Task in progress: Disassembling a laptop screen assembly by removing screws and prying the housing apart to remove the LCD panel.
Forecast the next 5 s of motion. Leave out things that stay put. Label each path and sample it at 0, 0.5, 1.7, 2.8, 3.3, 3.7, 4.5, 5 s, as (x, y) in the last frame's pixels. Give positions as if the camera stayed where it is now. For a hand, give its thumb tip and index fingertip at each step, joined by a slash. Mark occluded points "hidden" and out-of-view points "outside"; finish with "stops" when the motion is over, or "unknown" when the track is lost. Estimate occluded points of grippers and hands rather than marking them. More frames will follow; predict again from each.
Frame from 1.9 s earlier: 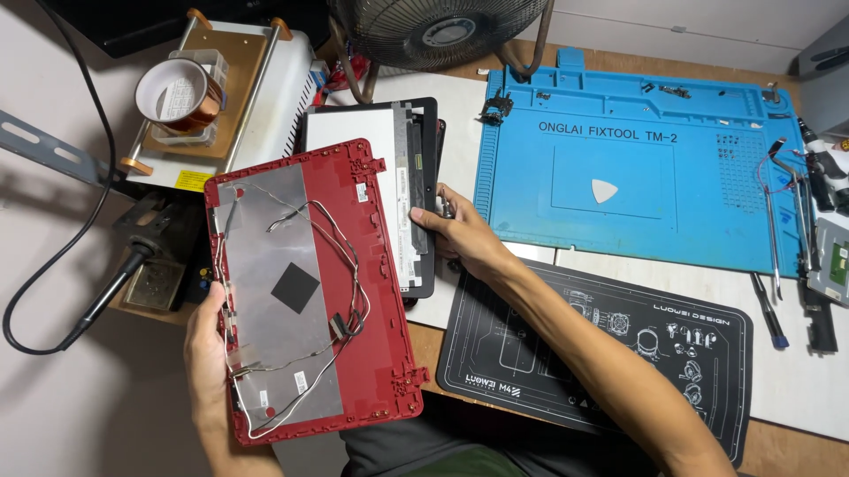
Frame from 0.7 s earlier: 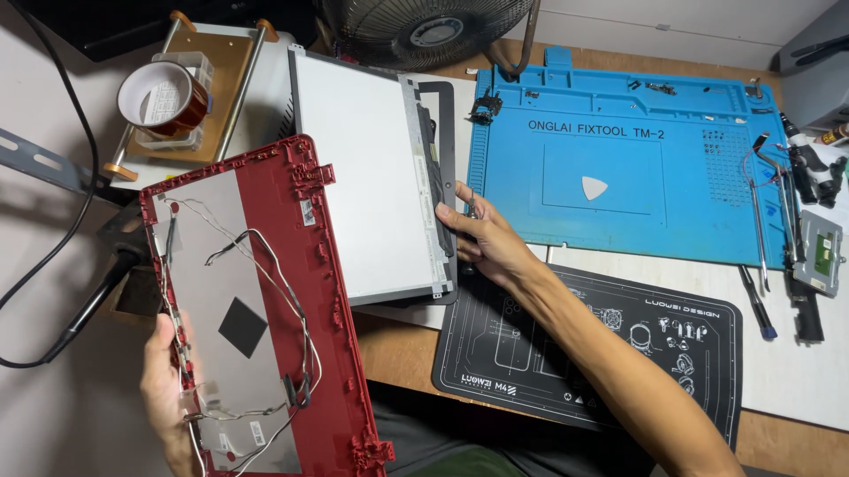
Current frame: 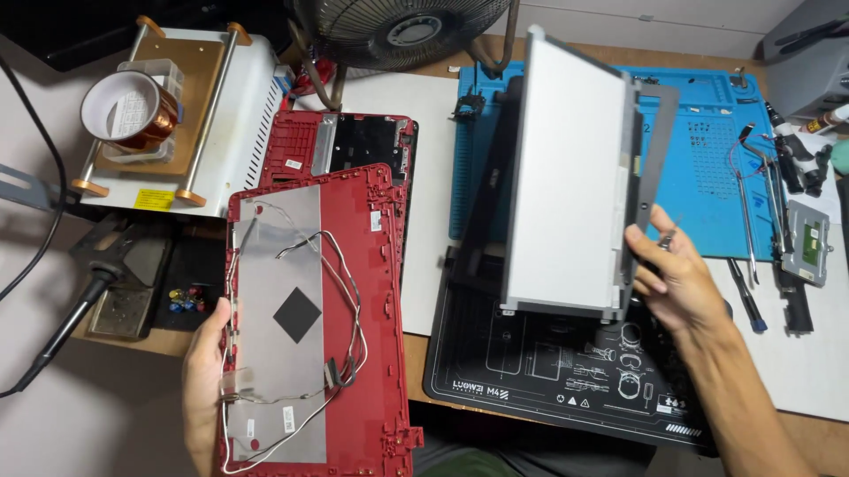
red laptop lid cover with wires: (318, 322) (432, 281) (490, 400) (434, 405) (438, 402) (509, 398) (400, 424) (330, 436)
LCD panel with black bezel: (570, 186) (746, 191) (504, 271) (506, 281) (505, 280) (496, 271) (370, 287) (282, 304)
left hand: (223, 300)/(244, 299) (352, 251)/(352, 245) (414, 258)/(414, 246) (428, 254)/(432, 232) (428, 252)/(429, 228) (433, 257)/(432, 235) (307, 298)/(300, 277) (216, 332)/(207, 296)
right hand: (629, 233)/(629, 205) (806, 250)/(796, 203) (589, 284)/(579, 266) (568, 270)/(585, 230) (556, 287)/(575, 238) (548, 280)/(572, 253) (484, 254)/(470, 237) (421, 254)/(409, 238)

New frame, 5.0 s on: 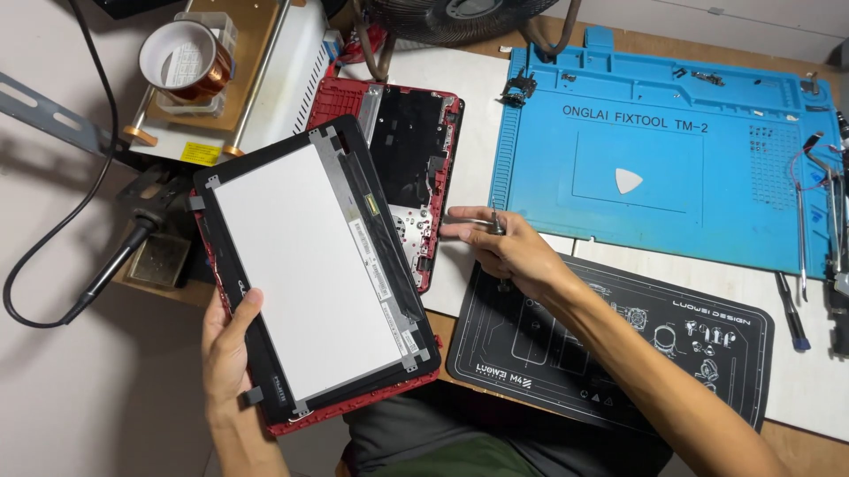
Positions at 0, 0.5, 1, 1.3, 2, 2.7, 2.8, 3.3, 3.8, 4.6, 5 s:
red laptop lid cover with wires: (356, 403) (354, 393) (359, 396) (361, 399) (373, 405) (397, 338) (395, 334) (383, 322) (364, 314) (374, 307) (362, 301)
LCD panel with black bezel: (318, 269) (310, 266) (317, 271) (323, 273) (345, 269) (409, 230) (406, 228) (395, 218) (383, 210) (386, 202) (400, 200)
red laptop palmrest with metal keyboard plate: (391, 172) (391, 172) (391, 172) (394, 167) (499, 187) (642, 196) (633, 199) stops
green motherboard with black film: hidden hidden hidden hidden (436, 177) (591, 176) (581, 180) stops
left hand: (256, 289)/(247, 253) (252, 286)/(243, 250) (263, 286)/(255, 251) (263, 287)/(255, 255) (288, 277)/(281, 244) (363, 216)/(361, 197) (361, 214)/(360, 193) (358, 204)/(327, 185) (339, 199)/(307, 171) (347, 194)/(328, 175) (539, 231)/(533, 203)
right hand: (462, 233)/(449, 216) (451, 231)/(447, 212) (437, 223)/(438, 222) (419, 218)/(421, 197) (562, 228)/(557, 193) (712, 248)/(700, 218) (705, 247)/(696, 219) (692, 247)/(684, 217) (693, 250)/(687, 224) (694, 248)/(685, 219) (715, 233)/(687, 227)

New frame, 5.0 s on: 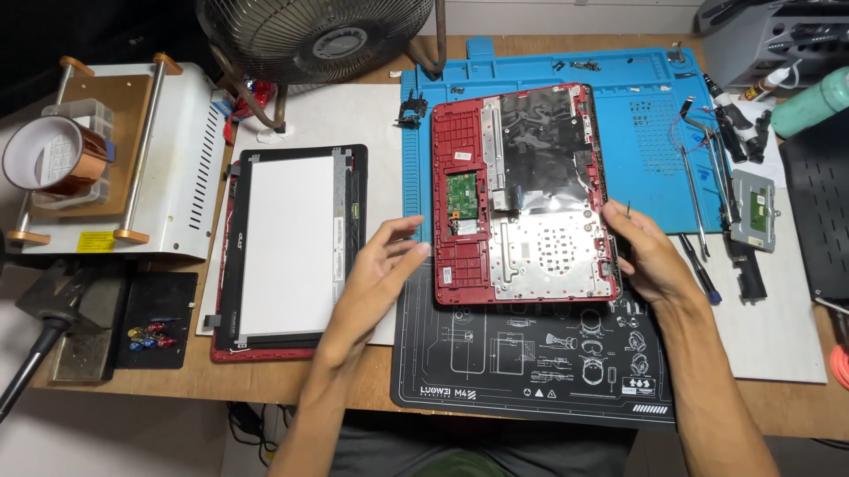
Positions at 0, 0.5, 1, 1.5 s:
red laptop palmrest with metal keyboard plate: (520, 196) (521, 200) (516, 195) (491, 211)
green motherboard with black film: (462, 195) (459, 197) (461, 195) (605, 184)
left hand: (426, 249)/(425, 220) (442, 223)/(426, 196) (447, 225)/(442, 185) (416, 269)/(408, 219)
right hand: (602, 211)/(582, 210) (596, 213)/(588, 206) (603, 208)/(588, 208) (640, 194)/(644, 210)

